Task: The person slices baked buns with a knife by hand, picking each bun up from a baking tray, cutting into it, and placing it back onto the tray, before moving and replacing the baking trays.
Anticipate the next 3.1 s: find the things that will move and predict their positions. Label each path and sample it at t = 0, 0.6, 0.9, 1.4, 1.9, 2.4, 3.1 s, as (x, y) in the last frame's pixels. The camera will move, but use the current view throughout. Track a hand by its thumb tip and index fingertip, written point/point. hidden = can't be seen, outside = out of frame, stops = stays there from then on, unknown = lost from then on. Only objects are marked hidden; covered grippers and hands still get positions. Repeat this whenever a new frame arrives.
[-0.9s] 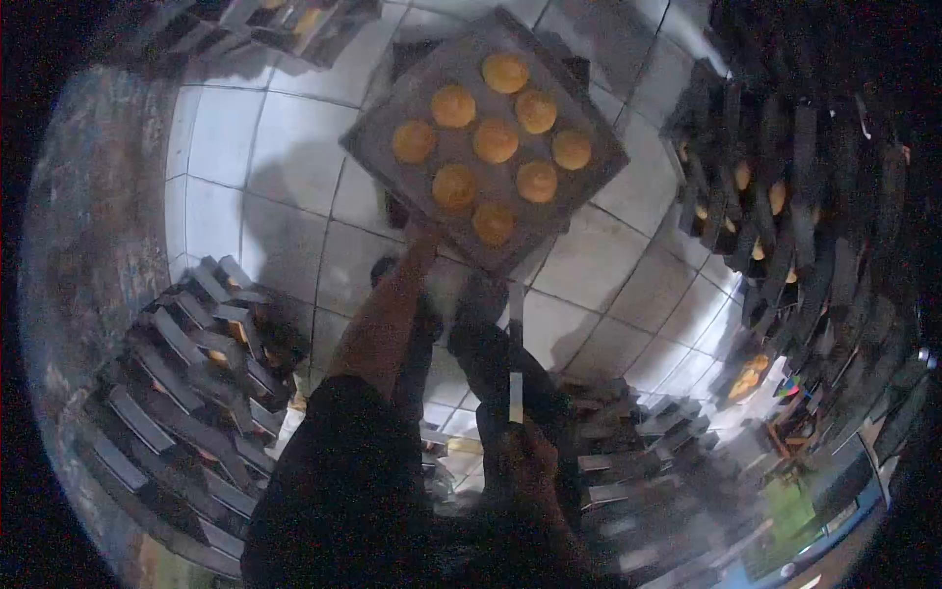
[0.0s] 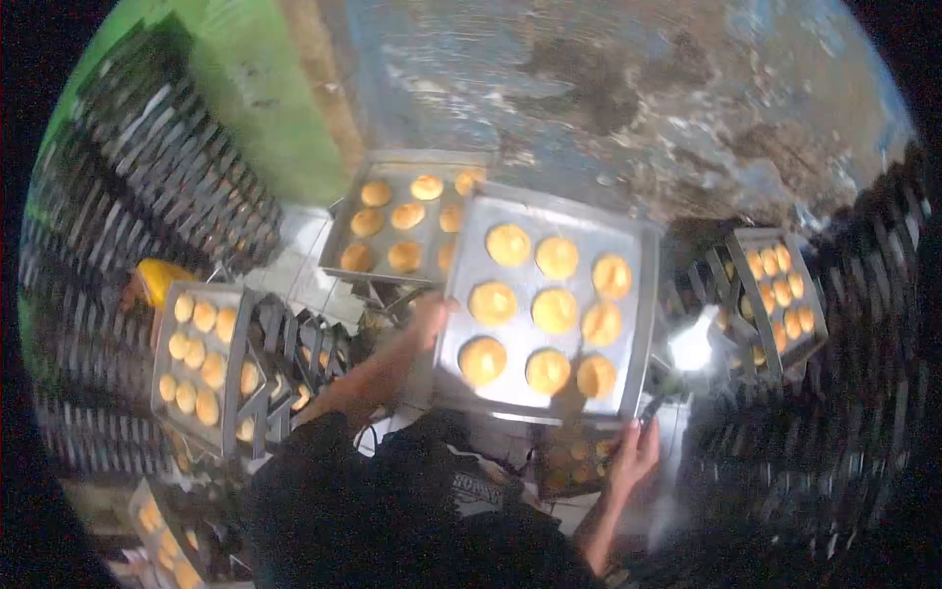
metal baking tray of buns: (548, 306) (411, 200) stops
long knife: (648, 390) (500, 188) (513, 171) (538, 163) (492, 149) (478, 169) (502, 167)
round golden bun: (596, 377) (596, 377) (596, 377) (487, 199) (459, 140) (442, 139) (473, 141)
left hand: (455, 309)/(457, 304) (342, 200)/(334, 197) (456, 181)/(447, 186) (495, 199)/(477, 195) (431, 147)/(450, 147) (432, 138)/(448, 141) (458, 140)/(471, 143)
right hand: (635, 426)/(643, 414) (497, 241)/(500, 239) (512, 211)/(515, 206) (544, 180)/(539, 176) (501, 170)/(501, 155) (487, 202)/(498, 187) (517, 208)/(522, 191)

